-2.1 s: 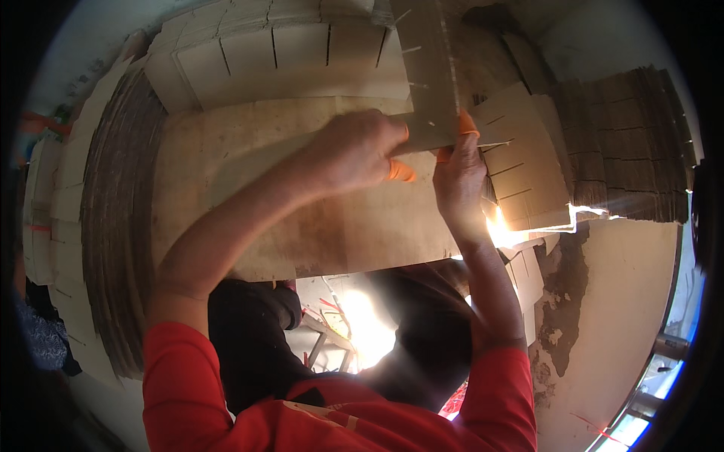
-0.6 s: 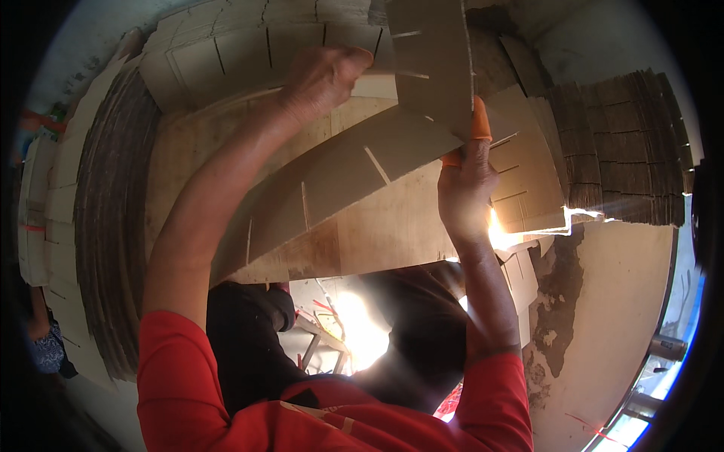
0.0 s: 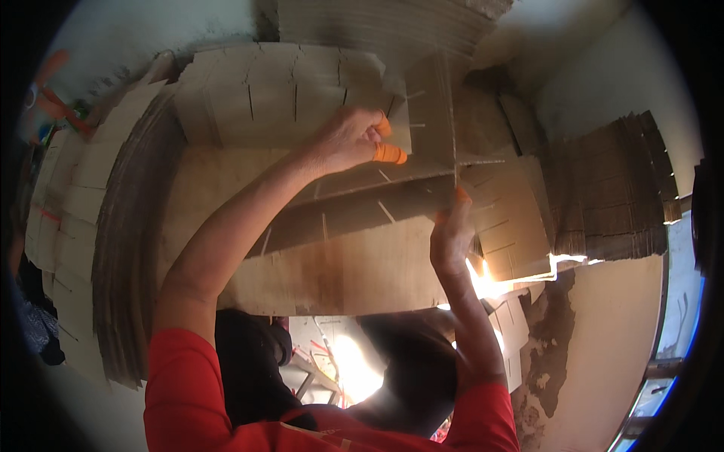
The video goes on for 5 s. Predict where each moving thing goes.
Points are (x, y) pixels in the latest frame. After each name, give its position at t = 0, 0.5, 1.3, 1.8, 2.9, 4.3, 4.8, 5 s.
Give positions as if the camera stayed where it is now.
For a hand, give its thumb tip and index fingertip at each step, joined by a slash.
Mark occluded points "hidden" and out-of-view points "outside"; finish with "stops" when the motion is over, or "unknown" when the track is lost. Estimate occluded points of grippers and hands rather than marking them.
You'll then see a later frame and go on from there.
short slotted cardboard divider: (432, 130) (425, 120) (430, 121) (422, 120) (428, 143) (422, 144) (418, 174) (418, 201)
long slotted cardboard strip: (351, 215) (352, 242) (349, 250) (345, 248) (354, 240) (346, 253) (350, 268) (344, 279)
long slotted cardboard strip: (345, 181) (347, 198) (349, 201) (346, 203) (359, 207) (347, 213) (345, 242) (345, 243)
long slotted cardboard strip: (296, 104) (292, 114) (292, 122) (288, 132) (344, 184) (342, 183) (346, 204) (345, 211)
long slotted cardboard strip: hidden hidden hidden (278, 101) (278, 101) (296, 129) (299, 143) (323, 160)
left hand: (393, 156)/(378, 135) (338, 101)/(350, 91) (346, 108)/(357, 102) (344, 119)/(345, 119) (380, 152)/(362, 131) (354, 110)/(363, 104) (369, 141)/(373, 133) (352, 150)/(355, 142)
right hand: (444, 210)/(455, 185) (446, 210)/(457, 186) (447, 209)/(463, 185) (444, 214)/(463, 179) (445, 222)/(463, 184) (448, 235)/(456, 187) (454, 247)/(457, 203) (454, 251)/(450, 211)

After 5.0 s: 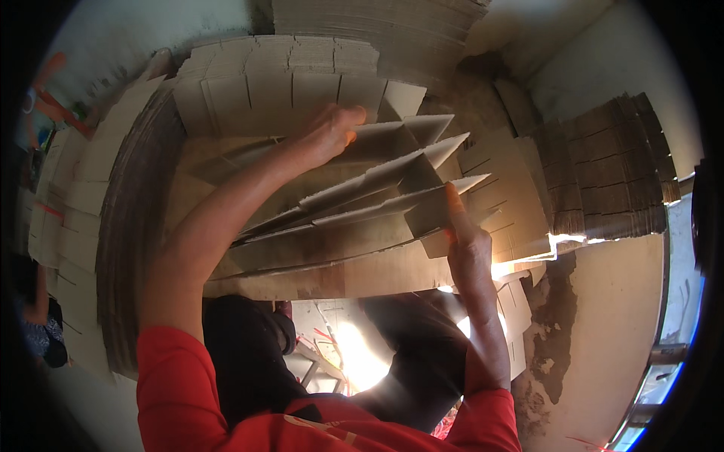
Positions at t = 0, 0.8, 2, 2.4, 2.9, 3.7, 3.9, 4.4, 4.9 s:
long slotted cardboard strip: (345, 258) (350, 263) (356, 238) (343, 233) (347, 236) (355, 250) (360, 251) (357, 254) (354, 258)
long slotted cardboard strip: (345, 220) (338, 206) (332, 204) stops
long slotted cardboard strip: (345, 190) (329, 170) (313, 167) stops
long slotted cardboard strip: (322, 141) (312, 156) (306, 148) stops
bundle of short slotted cardboard dividers: hidden (520, 356) (487, 358) (485, 359) (491, 366) (562, 296) (514, 240) (500, 238) (496, 257)
short slotted cardboard divider: hidden hidden hidden hidden hidden hidden hidden (502, 227) (516, 204)
left hand: (351, 132)/(353, 124) (296, 214)/(317, 180) (260, 256)/(272, 231) (248, 235)/(261, 217) (252, 245)/(264, 228) (267, 258)/(277, 245) (269, 259)/(282, 245) (269, 264)/(281, 249) (283, 268)/(287, 252)
right hand: (453, 228)/(448, 188) (462, 229)/(466, 197) (480, 383)/(473, 384) (479, 385)/(475, 379) (487, 388)/(484, 381) (558, 314)/(589, 292) (513, 241)/(543, 218) (505, 248)/(531, 228) (543, 229)/(546, 231)

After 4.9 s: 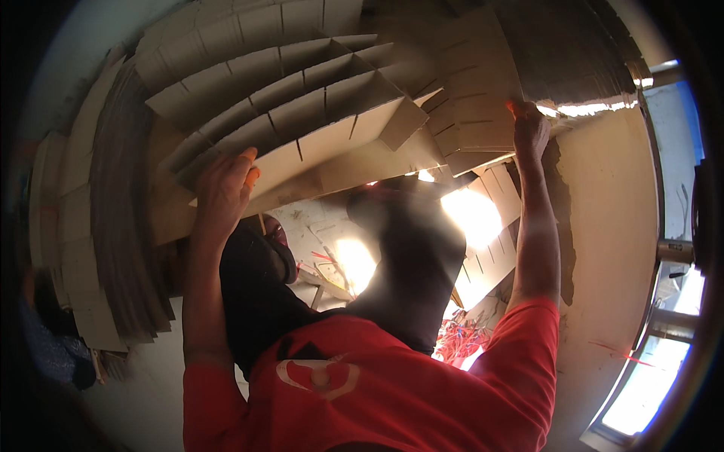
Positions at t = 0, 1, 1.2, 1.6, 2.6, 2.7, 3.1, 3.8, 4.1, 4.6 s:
long slotted cardboard strip: (317, 147) (298, 156) (298, 156) (297, 145) (279, 158) stops
long slotted cardboard strip: (296, 116) (296, 116) (296, 116) (296, 116) (296, 116) (296, 116) (296, 116) (296, 116) (275, 133) (277, 131)
long slotted cardboard strip: (277, 94) (277, 94) (277, 94) (277, 94) (277, 94) (277, 94) (277, 81) (261, 87) (193, 106) (193, 106)
long slotted cardboard strip: (255, 70) (239, 65) (241, 66) (231, 70) (241, 69) (239, 69) (201, 81) stops
short slotted cardboard divider: (475, 85) (411, 46) (397, 52) (367, 50) (359, 52) (358, 52) (352, 50) (352, 50) (348, 55) (349, 55)
left hand: (253, 170)/(253, 153) (212, 106)/(211, 96) (223, 104)/(219, 81) (275, 146)/(273, 137) (235, 75)/(234, 63) (240, 72)/(238, 60) (263, 82)/(263, 70) (256, 84)/(257, 75) (276, 107)/(278, 93) (281, 109)/(280, 99)
right hand: (509, 104)/(514, 107) (470, 40)/(472, 7) (449, 47)/(447, 11) (412, 36)/(411, 1) (402, 41)/(399, 5) (402, 40)/(399, 4) (392, 33)/(391, 1) (395, 31)/outside (395, 40)/(391, 8) (395, 42)/(389, 6)

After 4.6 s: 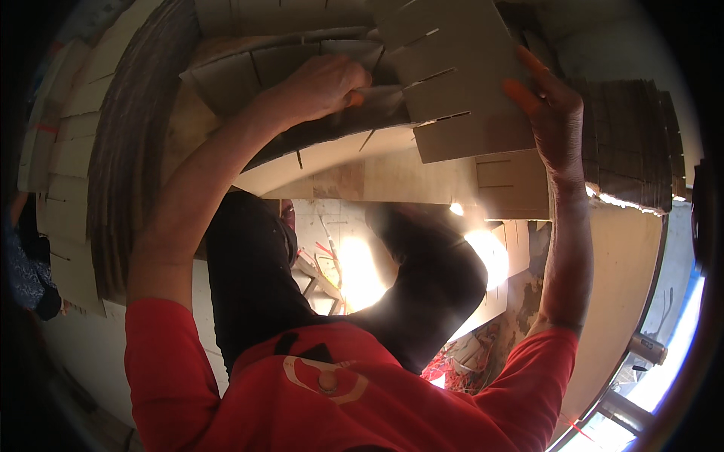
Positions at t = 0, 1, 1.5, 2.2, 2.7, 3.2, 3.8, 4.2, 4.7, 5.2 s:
long slotted cardboard strip: (336, 153) (383, 139) (384, 139) (337, 144) (337, 144) (337, 144) (337, 144) (337, 144) (337, 144) (383, 124)
long slotted cardboard strip: (339, 119) (309, 102) stops
long slotted cardboard strip: (288, 62) (288, 62) (288, 62) (303, 62) (353, 73) (341, 66) stops
long slotted cardboard strip: (300, 37) (300, 37) (300, 37) (300, 37) (300, 37) (330, 47) (345, 50) (338, 35) (303, 38) (303, 38)
short slotted cardboard divider: (456, 77) (482, 79) (468, 80) (451, 78) (441, 82) (421, 78) (418, 76) (397, 78) (432, 124) (397, 166)
left hand: (353, 98)/(355, 87) (370, 138)/(380, 127) (374, 138)/(380, 130) (353, 97)/(355, 94) (337, 58)/(340, 50) (341, 32)/(338, 20) (339, 50)/(335, 36) (320, 62)/(320, 52) (410, 142)/(437, 76) (378, 145)/(398, 88)
right hand: (508, 87)/(516, 49) (533, 87)/(542, 54) (515, 91)/(523, 68) (494, 86)/(502, 48) (481, 88)/(477, 51) (457, 96)/(449, 59) (450, 94)/(443, 48) (427, 113)/(415, 80) (531, 157)/(545, 144) (526, 179)/(547, 168)

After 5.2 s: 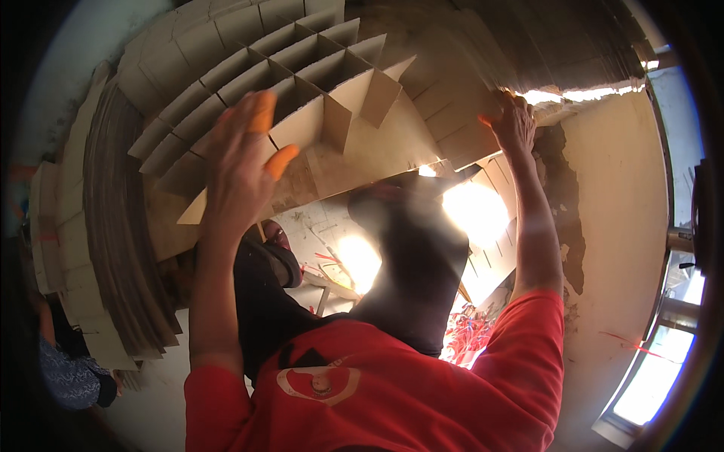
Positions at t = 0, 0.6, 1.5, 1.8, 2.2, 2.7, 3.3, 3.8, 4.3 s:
long slotted cardboard strip: (300, 124) (272, 151) (276, 155) (276, 155) (278, 152) (279, 152) (298, 134) (279, 145) (256, 172)
short slotted cardboard divider: (462, 102) (391, 21) (239, 82) (231, 89) (218, 101) (232, 116) (245, 118) stops
short slotted cardboard divider: hidden hidden hidden hidden hidden (417, 91) (460, 90) (457, 61) (163, 137)
left hand: (286, 147)/(268, 93) (236, 186)/(221, 164) (240, 173)/(236, 164) (240, 172)/(236, 164) (242, 168)/(240, 160) (242, 168)/(238, 159) (216, 182)/(202, 164) (208, 191)/(193, 170) (215, 196)/(210, 187)
right hand: (483, 114)/(500, 94) (468, 40)/(480, 0) (299, 59)/(290, 12) (296, 62)/(289, 20) (275, 80)/(254, 41) (297, 154)/(267, 108) (486, 106)/(506, 90) (501, 67)/(510, 71) (226, 61)/(216, 14)

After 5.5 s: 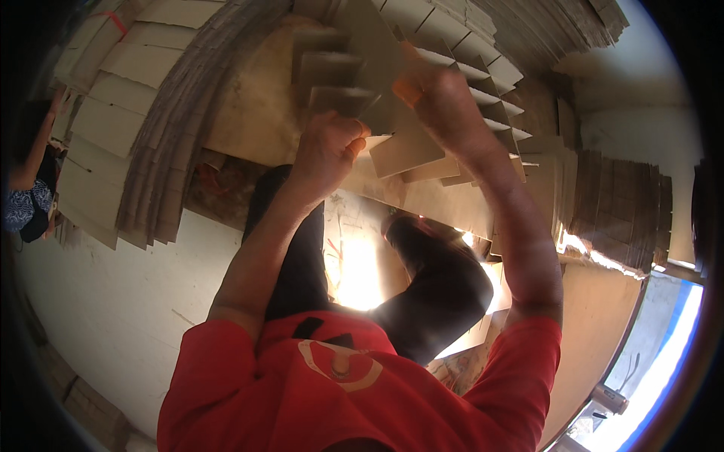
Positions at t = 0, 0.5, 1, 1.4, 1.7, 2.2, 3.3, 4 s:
long slotted cardboard strip: (376, 142) (384, 151) (409, 155) (388, 126) (382, 11) hidden hidden hidden
long slotted cardboard strip: (345, 99) (345, 99) (393, 125) hidden hidden hidden hidden hidden
long slotted cardboard strip: (334, 68) (334, 68) (404, 82) hidden hidden hidden hidden hidden
long slotted cardboard strip: (322, 40) (322, 40) (397, 53) hidden hidden hidden hidden hidden
short slotted cardboard divider: (466, 96) (466, 96) (464, 118) hidden hidden hidden hidden hidden
short slotted cardboard divider: (428, 172) (428, 172) (431, 107) hidden hidden hidden hidden hidden
short slotted cardboard divider: (387, 90) (379, 97) (371, 76) hidden hidden hidden hidden hidden
short slotted cardboard divider: hidden hidden hidden (535, 189) (532, 192) (529, 196) (560, 149) (553, 138)
long slotted cardboard strip: hidden hidden (423, 31) (423, 31) (423, 31) (423, 31) (436, 40) (430, 44)
left hand: (359, 142)/(362, 136) (360, 142)/(362, 135) (370, 146)/(394, 99) (366, 98)/(389, 74) (384, 78)/(414, 56) (156, 88)/(147, 78) (425, 45)/(432, 24) (465, 32)/(475, 32)
right hand: (408, 83)/(403, 66) (390, 111)/(393, 104) (456, 62)/(484, 54) (424, 139)/(433, 114) (531, 137)/(538, 110) (541, 227)/(562, 224) (575, 191)/(580, 191) (555, 180)/(566, 175)

